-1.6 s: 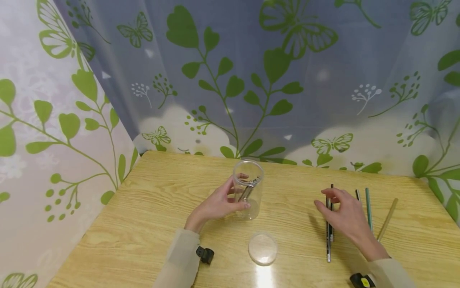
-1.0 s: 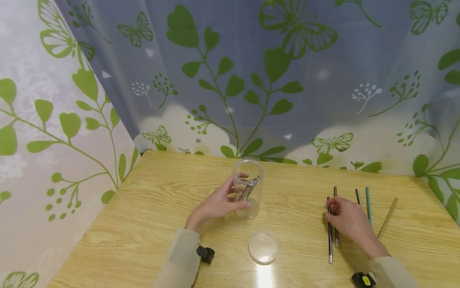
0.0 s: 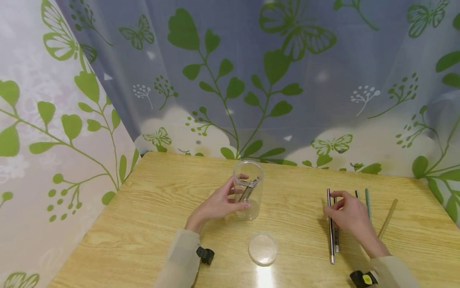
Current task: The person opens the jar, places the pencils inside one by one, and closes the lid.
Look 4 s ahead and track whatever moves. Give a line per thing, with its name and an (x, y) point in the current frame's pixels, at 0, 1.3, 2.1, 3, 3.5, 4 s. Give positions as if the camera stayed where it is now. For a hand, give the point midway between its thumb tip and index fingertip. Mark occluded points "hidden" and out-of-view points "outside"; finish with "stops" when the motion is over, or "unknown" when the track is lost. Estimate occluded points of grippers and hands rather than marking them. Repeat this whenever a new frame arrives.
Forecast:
dark blue pencil: (331, 226) (329, 179) (327, 163) (312, 146) (292, 146) (276, 150)
right hand: (323, 198) (335, 159) (339, 146) (329, 130) (309, 128) (288, 131)

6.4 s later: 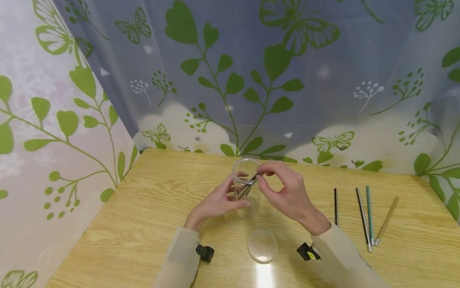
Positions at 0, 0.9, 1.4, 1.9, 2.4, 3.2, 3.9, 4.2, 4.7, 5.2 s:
black pencil with silver end: (336, 218) (336, 218) (336, 218) (336, 218) (336, 218) (337, 221) (336, 222) (336, 219) (334, 200) (325, 177)
right hand: (257, 173) (254, 178) (262, 177) (290, 182) (308, 184) (326, 200) (327, 198) (329, 191) (329, 173) (326, 151)

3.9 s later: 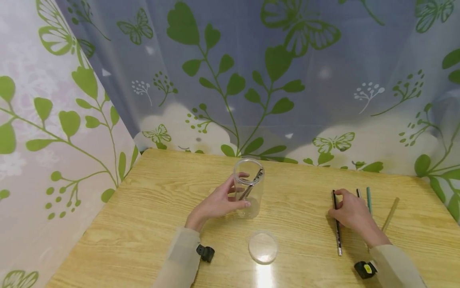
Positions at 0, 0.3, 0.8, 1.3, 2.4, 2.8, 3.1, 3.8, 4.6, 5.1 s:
black pencil with silver end: (337, 222) (337, 219) (336, 200) (327, 176) (310, 137) (289, 131) (270, 135) (253, 157) (248, 177) (248, 178)
right hand: (327, 198) (330, 192) (330, 173) (327, 152) (320, 121) (301, 116) (276, 123) (250, 144) (240, 158) (240, 160)

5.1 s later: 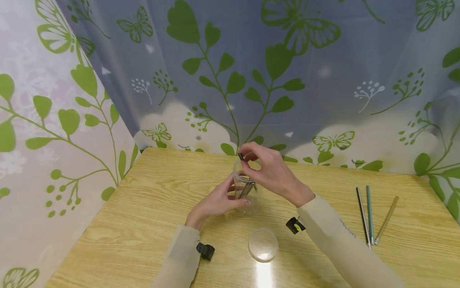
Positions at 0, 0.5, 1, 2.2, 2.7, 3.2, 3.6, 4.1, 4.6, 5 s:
right hand: (240, 159) (241, 164) (244, 163) (289, 177) (314, 185) (334, 196) (343, 200) (352, 199) stops

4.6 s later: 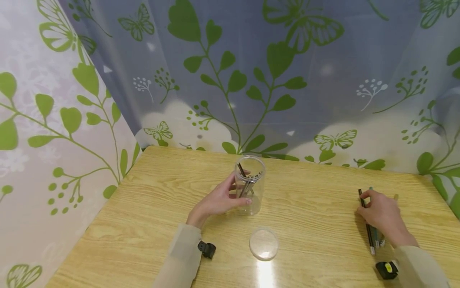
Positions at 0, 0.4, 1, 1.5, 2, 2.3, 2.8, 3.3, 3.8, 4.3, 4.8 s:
black and white striped pencil: (367, 222) (365, 220) (360, 198) (354, 176) (347, 159) (340, 150) (330, 139) (314, 130) (292, 129) (275, 130) (264, 139)
right hand: (353, 199) (352, 196) (351, 177) (350, 158) (343, 142) (336, 133) (327, 124) (314, 119) (294, 119) (277, 121) (265, 129)

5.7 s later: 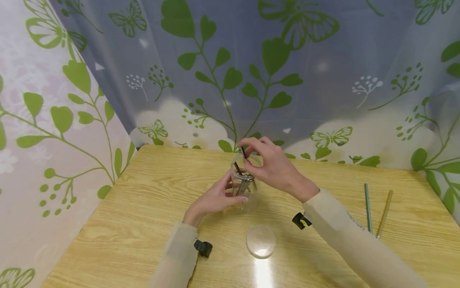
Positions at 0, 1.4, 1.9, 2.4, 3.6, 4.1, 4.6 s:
right hand: (242, 153) (266, 161) (292, 170) (319, 180) (357, 201) (357, 198) (361, 186)

